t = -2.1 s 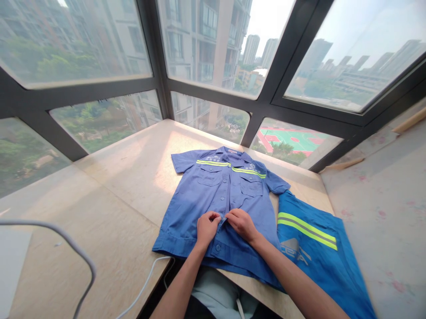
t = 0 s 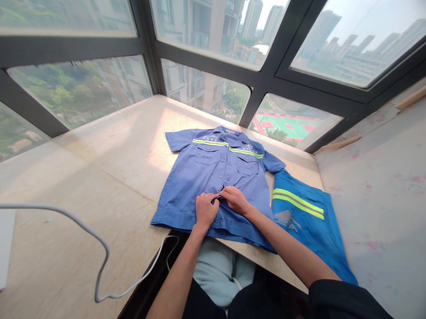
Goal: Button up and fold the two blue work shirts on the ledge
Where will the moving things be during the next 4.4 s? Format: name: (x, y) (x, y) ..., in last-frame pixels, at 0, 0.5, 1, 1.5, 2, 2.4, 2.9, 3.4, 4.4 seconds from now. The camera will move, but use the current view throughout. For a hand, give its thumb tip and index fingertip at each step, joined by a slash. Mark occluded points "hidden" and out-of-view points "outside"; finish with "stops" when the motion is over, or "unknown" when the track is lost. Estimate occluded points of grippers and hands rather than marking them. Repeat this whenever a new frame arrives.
right hand: (223, 195)/(218, 197) (224, 194)/(218, 198) (223, 194)/(219, 197) (222, 195)/(219, 197) (222, 195)/(218, 197) (222, 194)/(219, 197) (225, 193)/(224, 190) (224, 193)/(224, 195) (220, 195)/(223, 198)

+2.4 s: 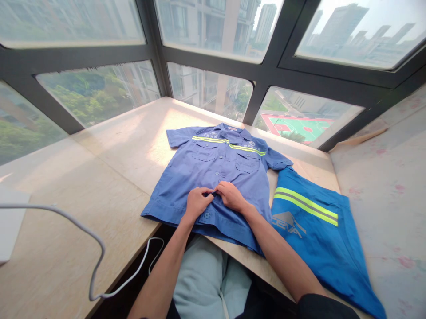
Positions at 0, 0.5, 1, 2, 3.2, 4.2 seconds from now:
right hand: (218, 191)/(214, 194) (219, 189)/(218, 185) (217, 189)/(219, 191) (213, 191)/(216, 194) stops

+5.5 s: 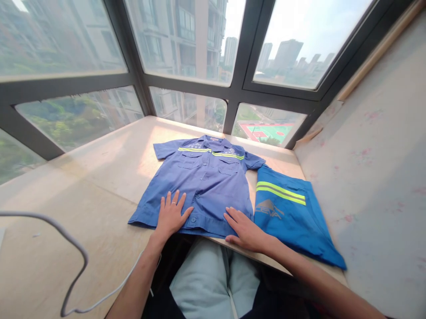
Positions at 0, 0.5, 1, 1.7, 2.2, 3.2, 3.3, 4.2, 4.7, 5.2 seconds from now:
left hand: (190, 208)/(184, 194) (194, 209)/(184, 193) (195, 218)/(184, 196) (199, 184)/(202, 182) (202, 180)/(203, 181) (204, 179)/(204, 178) stops
right hand: (226, 240)/(222, 216) (227, 249)/(226, 221) (229, 253)/(227, 226) (212, 182)/(203, 176) (209, 181)/(206, 182) (208, 180)/(206, 183) (208, 180)/(205, 182) (208, 178)/(205, 176) (207, 179)/(202, 177) (207, 178)/(204, 180)

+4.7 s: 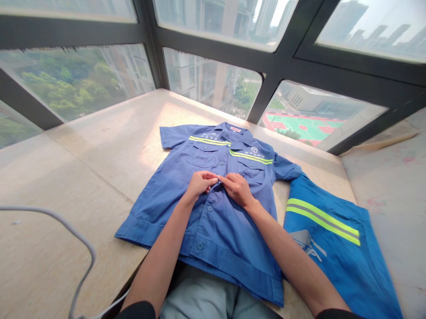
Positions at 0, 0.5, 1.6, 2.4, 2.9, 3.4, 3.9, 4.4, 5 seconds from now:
left hand: (218, 180)/(217, 179) (222, 179)/(219, 180) (214, 186)/(218, 183) (215, 186)/(217, 183) (215, 183)/(216, 181) (215, 182)/(216, 181) (215, 179)/(216, 184) (212, 183)/(215, 182) (207, 191)/(201, 177)
right hand: (223, 181)/(217, 178) (223, 180)/(218, 180) (223, 182)/(217, 183) (223, 181)/(219, 179) (224, 180)/(223, 182) (221, 184)/(220, 186) (219, 184)/(219, 187) (219, 184)/(221, 189) (222, 189)/(221, 183)

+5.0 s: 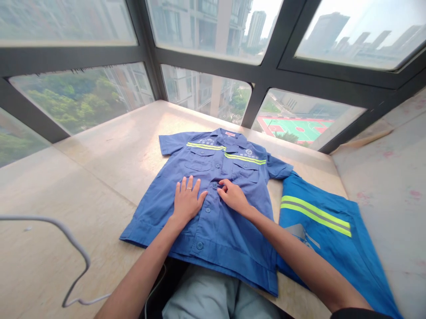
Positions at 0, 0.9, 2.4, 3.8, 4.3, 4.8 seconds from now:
left hand: (205, 192)/(199, 180) (201, 202)/(191, 182) (211, 167)/(213, 168) (218, 163)/(213, 165) (219, 168)/(216, 166) (214, 170)/(217, 168)
right hand: (219, 190)/(218, 184) (263, 172)/(258, 175) (218, 167)/(214, 168) (220, 165)/(212, 164) (220, 166)/(214, 166) (219, 167)/(214, 168)

